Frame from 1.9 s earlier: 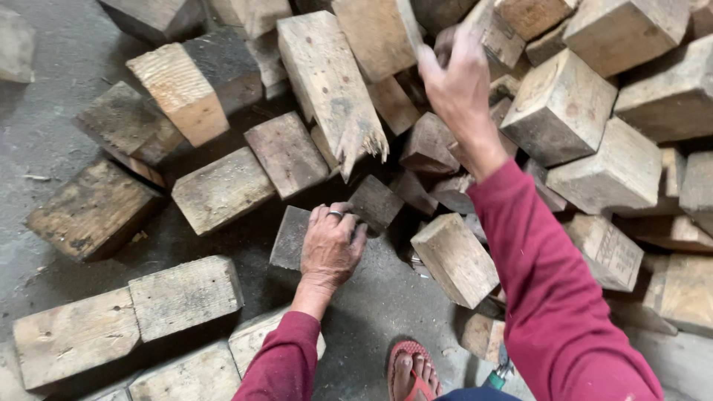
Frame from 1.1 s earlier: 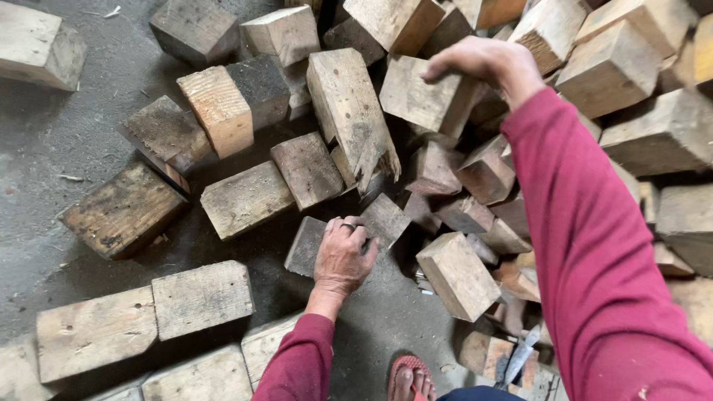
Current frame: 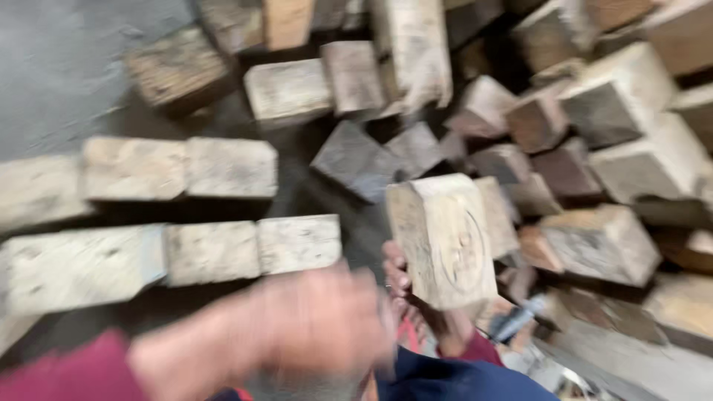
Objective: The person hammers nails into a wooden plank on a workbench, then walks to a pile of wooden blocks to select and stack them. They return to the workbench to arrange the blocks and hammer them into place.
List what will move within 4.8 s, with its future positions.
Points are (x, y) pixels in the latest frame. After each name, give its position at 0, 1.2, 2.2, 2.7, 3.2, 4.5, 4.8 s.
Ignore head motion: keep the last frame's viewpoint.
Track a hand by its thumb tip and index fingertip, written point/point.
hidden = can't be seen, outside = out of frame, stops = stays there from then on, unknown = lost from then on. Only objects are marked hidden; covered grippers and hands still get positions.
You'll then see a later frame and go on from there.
wooden block with oval stamp: (441, 241) (214, 277) (213, 266) hidden hidden hidden hidden
wooden block with reddish bark edge: (646, 3) (646, 3) (646, 3) (646, 3) (646, 3) outside outside
left hand: (363, 319)/(375, 302) (189, 325)/(203, 240) (160, 298)/(194, 228) (361, 276)/(402, 257) (445, 173)/(446, 150) (430, 165)/(425, 156) (428, 166)/(421, 158)
right hand: (434, 254)/(400, 262) (241, 247)/(232, 218) (262, 301)/(260, 242) (352, 270)/(352, 252) (477, 182)/(488, 152) outside outside

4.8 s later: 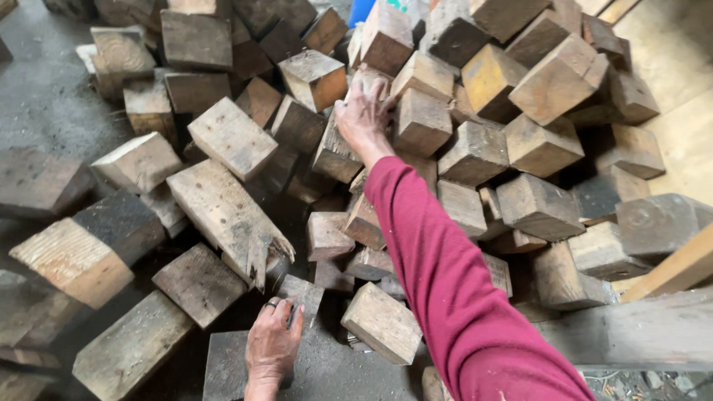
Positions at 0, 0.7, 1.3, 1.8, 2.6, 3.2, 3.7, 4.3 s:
wooden block with reddish bark edge: (369, 89) (337, 149) (266, 394) outside outside outside outside outside
left hand: (301, 309)/(291, 304) (292, 304)/(288, 293) (247, 388)/(236, 342) outside outside outside outside outside
right hand: (338, 103)/(360, 73) (376, 141)/(363, 124) outside/(272, 358) outside outside outside outside outside

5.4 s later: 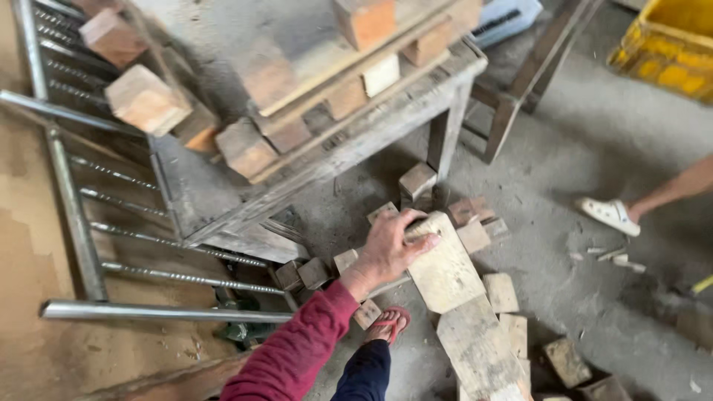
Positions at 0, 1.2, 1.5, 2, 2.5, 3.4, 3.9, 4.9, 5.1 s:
wooden block with oval stamp: (479, 345) outside (275, 18) (289, 43) (295, 50) stops
wooden block with reddish bark edge: (510, 394) outside outside (340, 15) (343, 23) stops
pale wooden block with nail holes: (443, 265) (207, 29) (228, 54) (246, 75) (248, 69) stops
row of one grey and two pale blocks: (479, 343) (479, 343) (479, 343) (479, 343) (479, 343) (479, 343) (484, 351) (633, 230) (671, 124)
left hand: (438, 242)/(425, 215) (192, 37)/(197, 44) (212, 58)/(201, 62) (229, 75)/(217, 77) (190, 51)/(177, 53) (483, 313)/(481, 287) (499, 305)/(491, 295) (623, 103)/(610, 85) (663, 7)/outside
right hand: (537, 376)/(534, 372) outside outside outside/(361, 2) (399, 100)/(393, 91) outside outside/(486, 393) (689, 309)/(651, 304) outside/(675, 189)

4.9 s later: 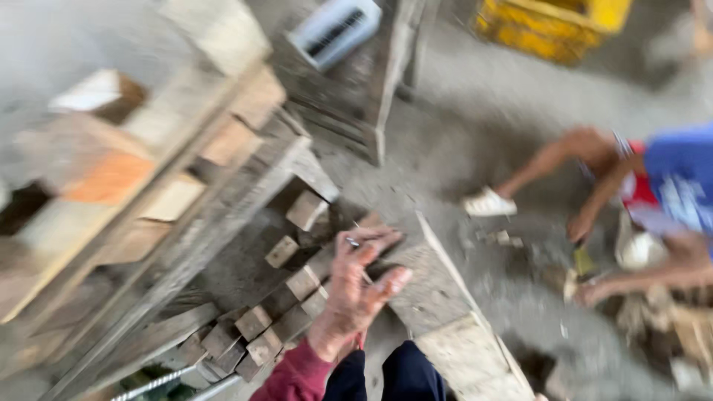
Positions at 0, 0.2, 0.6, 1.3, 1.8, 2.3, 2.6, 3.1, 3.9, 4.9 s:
row of one grey and two pale blocks: (462, 345) (474, 253) (283, 95) outside (73, 91) (78, 85) stops
long wooden block with chamfered corners: (405, 297) (405, 297) (405, 297) (405, 297) (405, 297) (405, 297) (405, 297) (405, 297) (405, 297) (423, 293)
left hand: (409, 273)/(399, 236) (407, 201)/(387, 154) (10, 24)/outside outside outside outside outside (314, 300)/(319, 286) (408, 300)/(393, 276) (427, 284)/(422, 273)
right hand: (530, 369)/(505, 355) (542, 261)/(509, 256) (463, 74)/(425, 104) outside (101, 7)/(145, 20) outside (165, 205)/(150, 175) (319, 298)/(318, 280) (441, 377)/(430, 392) (440, 372)/(426, 372)

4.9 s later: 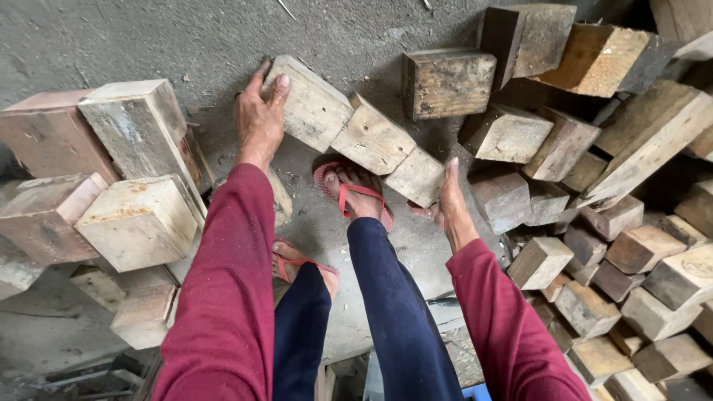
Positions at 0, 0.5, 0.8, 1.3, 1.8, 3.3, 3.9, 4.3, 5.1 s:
long wooden block with chamfered corners: (308, 104) (284, 119) (38, 388) hidden hidden hidden hidden hidden hidden
tan wooden block with nail holes: (373, 137) (375, 158) (342, 356) hidden hidden hidden hidden hidden hidden
speckled greyish wooden block: (419, 178) (419, 204) (424, 373) hidden hidden hidden hidden hidden hidden
left hand: (290, 84)/(268, 67) (254, 129)/(212, 80) unknown
right hand: (453, 163)/(435, 169) (453, 198)/(429, 187) (482, 313)/(435, 259) unknown

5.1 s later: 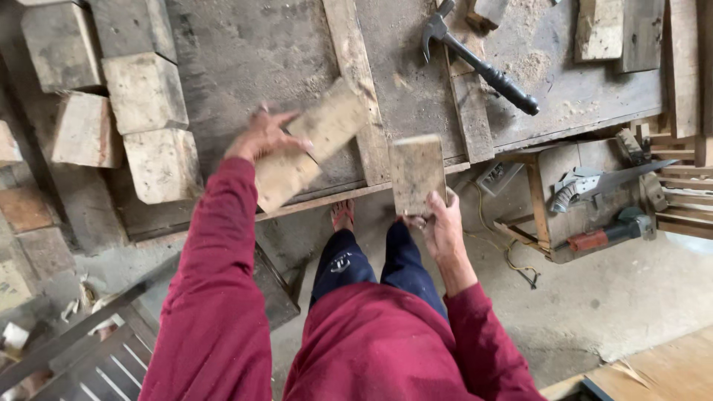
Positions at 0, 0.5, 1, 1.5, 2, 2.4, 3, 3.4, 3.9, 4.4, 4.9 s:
tan wooden block with nail holes: (284, 178) (288, 160) (264, 169) (264, 169) (244, 180) (230, 167) (262, 177) (257, 175) (237, 167) (251, 188) (242, 176)
speckled greyish wooden block: (418, 175) (430, 123) (433, 116) (426, 115) stops
left hand: (308, 147)/(297, 108) (310, 185)/(270, 140) (271, 187)/(225, 141) (230, 208)/(219, 202) (223, 182)/(187, 165) (260, 167)/(185, 165) (208, 173)/(222, 171) (218, 191)/(212, 171) (248, 216)/(253, 207) (243, 177)/(240, 166) (316, 155)/(289, 98)
right hand: (435, 194)/(436, 186) (455, 127)/(461, 119) (452, 119)/(459, 91) (334, 162)/(334, 142) (266, 234)/(264, 218) (292, 200)/(294, 191) (303, 196)/(311, 183) (296, 182)/(306, 155) (258, 179)/(243, 138) (283, 215)/(249, 170) (334, 181)/(338, 153)

